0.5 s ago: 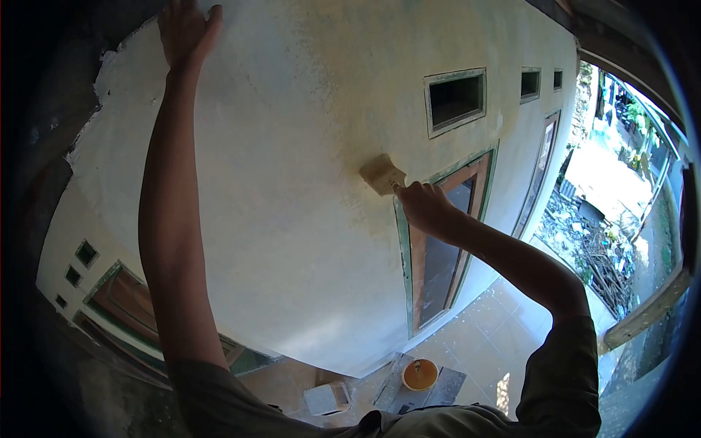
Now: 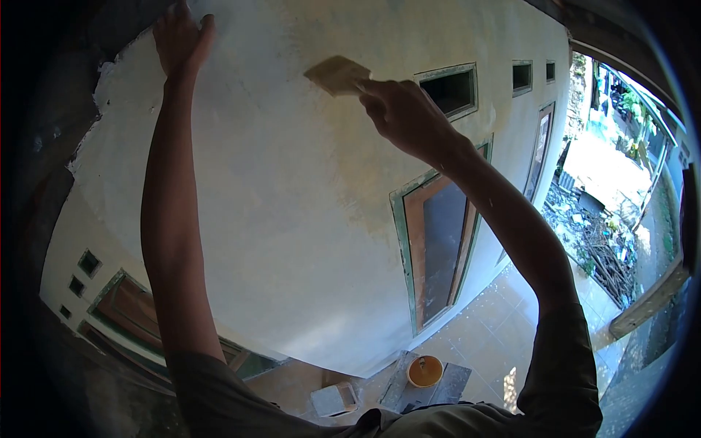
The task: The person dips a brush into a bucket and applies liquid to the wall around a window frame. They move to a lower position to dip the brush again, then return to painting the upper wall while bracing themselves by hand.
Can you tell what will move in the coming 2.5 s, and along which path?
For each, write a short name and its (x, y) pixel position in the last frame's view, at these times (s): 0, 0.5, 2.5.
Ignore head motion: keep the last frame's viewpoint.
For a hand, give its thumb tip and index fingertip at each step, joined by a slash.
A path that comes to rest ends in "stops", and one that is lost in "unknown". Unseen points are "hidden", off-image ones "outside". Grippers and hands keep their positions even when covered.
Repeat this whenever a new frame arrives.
wide paint brush: (341, 77) (374, 191) hidden
right hand: (368, 101)/(361, 90) (390, 223)/(387, 208) outside

